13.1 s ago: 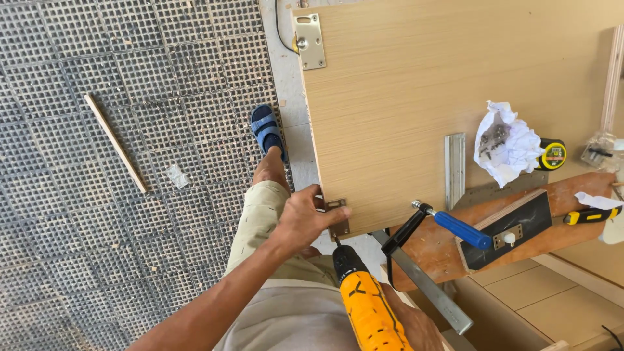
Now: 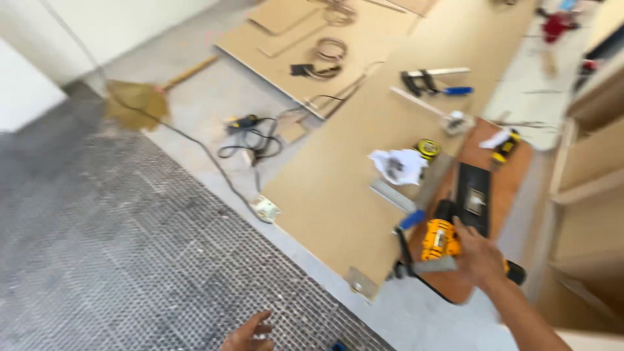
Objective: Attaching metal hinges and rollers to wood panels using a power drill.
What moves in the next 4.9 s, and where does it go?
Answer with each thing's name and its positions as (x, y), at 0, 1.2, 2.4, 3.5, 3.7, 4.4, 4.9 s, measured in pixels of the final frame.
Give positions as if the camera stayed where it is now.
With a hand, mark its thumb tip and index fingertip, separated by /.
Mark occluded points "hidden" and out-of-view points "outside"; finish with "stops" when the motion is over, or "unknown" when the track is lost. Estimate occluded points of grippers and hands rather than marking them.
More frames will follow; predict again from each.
yellow and black cordless drill: (441, 239) (511, 223) stops
left hand: (263, 335)/(263, 317) (237, 221)/(245, 204) (226, 245)/(229, 233) (233, 249)/(238, 238) (237, 250)/(239, 230) (233, 252)/(231, 221) (235, 249)/(238, 226)

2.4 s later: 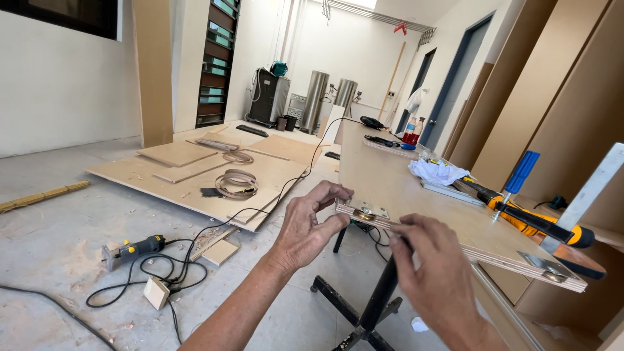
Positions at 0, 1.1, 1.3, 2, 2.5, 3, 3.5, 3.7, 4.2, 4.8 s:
left hand: (344, 217)/(346, 198) (357, 223)/(354, 210) (361, 226)/(355, 194) (362, 225)/(347, 176) (360, 223)/(348, 194) (365, 227)/(345, 190) (364, 221)/(340, 181) (359, 217)/(340, 184) (352, 195)/(344, 186) (340, 192)/(353, 192)
right hand: (394, 244)/(399, 230) (369, 232)/(386, 213) (369, 231)/(387, 213) (366, 229)/(388, 214) (366, 226)/(392, 208) (371, 249)/(407, 204) (384, 251)/(412, 209) (386, 252)/(413, 209) (387, 264)/(416, 222) (504, 325)/(576, 296)

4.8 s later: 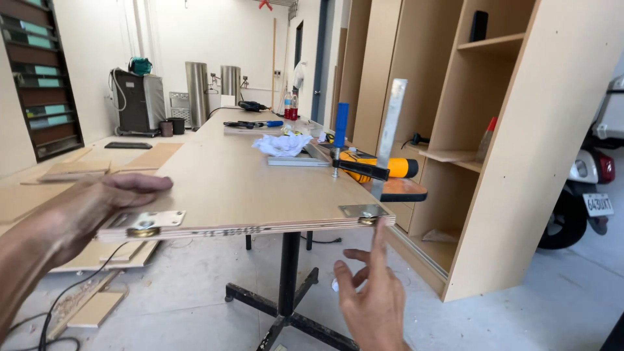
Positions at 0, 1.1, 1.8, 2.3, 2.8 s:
left hand: (142, 194)/(167, 188) (274, 213)/(266, 190) (363, 232)/(345, 185) (367, 235)/(347, 193) (191, 244)/(154, 197)
right hand: (338, 267)/(386, 217) (364, 229)/(377, 202) (368, 227)/(382, 206) (375, 230)/(387, 212) (380, 225)/(394, 210)

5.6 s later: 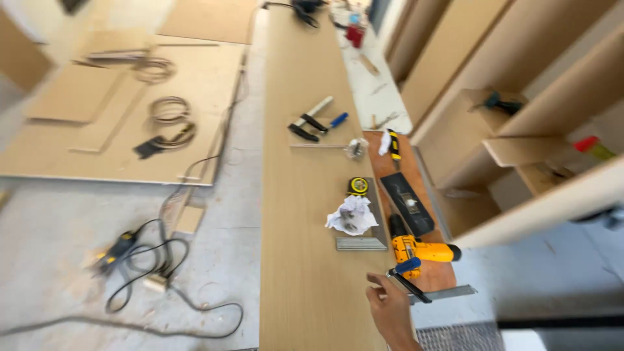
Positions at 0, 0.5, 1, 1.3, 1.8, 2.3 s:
long steel bar clamp with blue handle: (409, 285) (400, 278) (392, 271) (402, 297) (393, 283) (387, 281)
right hand: (373, 289)/(373, 277) (368, 225)/(370, 215) (374, 255)/(378, 253) (392, 282)/(391, 279) (395, 292)/(389, 276) (394, 280)/(388, 281)

